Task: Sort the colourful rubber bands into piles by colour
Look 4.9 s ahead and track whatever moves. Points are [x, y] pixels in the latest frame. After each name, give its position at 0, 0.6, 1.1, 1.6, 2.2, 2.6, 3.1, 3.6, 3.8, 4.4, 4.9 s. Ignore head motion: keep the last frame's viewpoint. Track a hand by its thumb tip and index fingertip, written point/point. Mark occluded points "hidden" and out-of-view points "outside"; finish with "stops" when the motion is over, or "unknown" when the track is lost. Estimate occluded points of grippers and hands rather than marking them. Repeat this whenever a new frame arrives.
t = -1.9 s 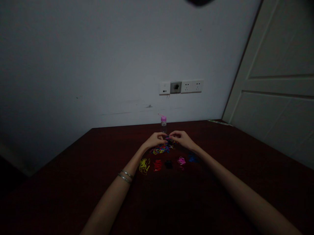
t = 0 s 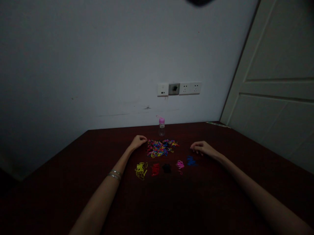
pink rubber band: hidden [149, 141] [148, 140] [147, 134] [167, 141] [178, 162] [175, 164] stops
left hand: [147, 140]/[148, 140] [148, 141]/[150, 141] [149, 140]/[147, 141] [147, 135]/[146, 135] [166, 143]/[166, 143] [176, 161]/[178, 162] [164, 143]/[165, 143] [137, 136]/[137, 136] [137, 136]/[138, 136] [138, 137]/[139, 138] [137, 139]/[139, 138]
right hand: [192, 148]/[191, 150] [193, 148]/[191, 149] [193, 148]/[192, 149] [193, 148]/[192, 149] [193, 148]/[191, 149] [193, 148]/[191, 149] [192, 148]/[191, 150] [190, 147]/[189, 147] [186, 148]/[184, 147] [181, 145]/[180, 146] [182, 143]/[180, 145]

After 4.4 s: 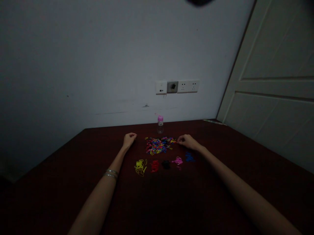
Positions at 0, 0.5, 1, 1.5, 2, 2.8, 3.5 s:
red rubber band: [177, 142] [176, 140] [174, 128] [158, 152] [157, 161] hidden hidden
left hand: [137, 135]/[137, 136] [136, 137]/[137, 136] [136, 137]/[137, 136] [136, 137]/[137, 136] [136, 137]/[137, 136] [146, 139]/[145, 138] [143, 138]/[144, 139]
right hand: [179, 143]/[178, 143] [180, 141]/[178, 142] [178, 129]/[177, 131] [163, 153]/[161, 155] [160, 162]/[158, 162] [190, 133]/[189, 135] [190, 135]/[190, 137]

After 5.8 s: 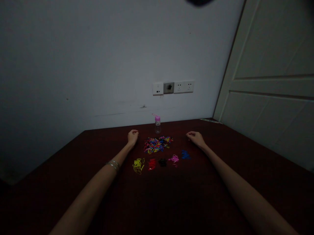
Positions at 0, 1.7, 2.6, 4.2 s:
red rubber band: hidden [172, 141] [173, 133] hidden
right hand: [187, 135]/[186, 136] [174, 141]/[174, 140] [176, 133]/[176, 134] [191, 140]/[192, 143]

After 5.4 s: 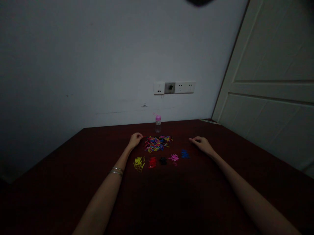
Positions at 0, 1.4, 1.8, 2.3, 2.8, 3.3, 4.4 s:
red rubber band: [144, 138] [152, 157] [153, 159] hidden hidden hidden hidden
yellow rubber band: hidden hidden hidden hidden [167, 145] [167, 145] [146, 152]
left hand: [143, 137]/[143, 138] [150, 155]/[151, 156] [153, 157]/[153, 157] [141, 134]/[141, 135] [139, 134]/[139, 136] stops
right hand: [190, 139]/[191, 144] [190, 140]/[191, 143] [190, 140]/[191, 143] [190, 140]/[190, 143] [182, 142]/[181, 142] [168, 146]/[169, 146] [149, 152]/[149, 153]

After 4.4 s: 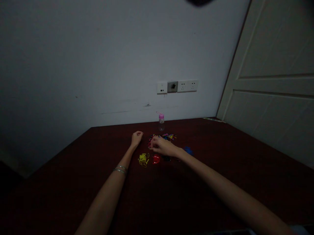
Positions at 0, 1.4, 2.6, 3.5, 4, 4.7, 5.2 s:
yellow rubber band: [150, 149] [151, 157] [151, 157] [151, 157] [150, 157] [149, 158] hidden
red rubber band: hidden [149, 139] [149, 139] [154, 149] [155, 154] hidden hidden
left hand: [143, 133]/[144, 134] [147, 138]/[148, 138] [147, 139]/[148, 140] [151, 147]/[152, 149] [154, 153]/[154, 155] [148, 159]/[150, 159] [148, 146]/[148, 148]
right hand: [153, 149]/[153, 150] [191, 139]/[189, 137] [190, 139]/[188, 139] stops

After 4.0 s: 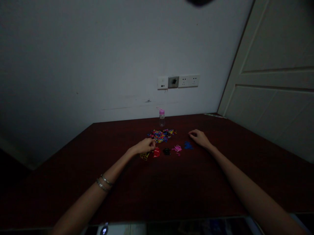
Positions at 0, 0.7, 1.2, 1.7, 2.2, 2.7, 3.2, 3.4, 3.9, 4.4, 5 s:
blue rubber band: hidden hidden hidden hidden hidden [166, 140] [166, 140] [166, 139] [168, 134] [170, 127] [184, 138]
left hand: [154, 148]/[155, 149] [149, 153]/[150, 153] [148, 140]/[148, 143] [141, 126]/[142, 130] [142, 128]/[143, 132] stops
right hand: [191, 135]/[189, 134] [191, 135]/[189, 135] [191, 135]/[189, 135] [188, 135]/[186, 134] [169, 141]/[169, 140] [167, 141]/[168, 140] [167, 140]/[167, 141] [169, 140]/[168, 140] [170, 133]/[170, 134] [174, 126]/[173, 127] [187, 136]/[186, 138]

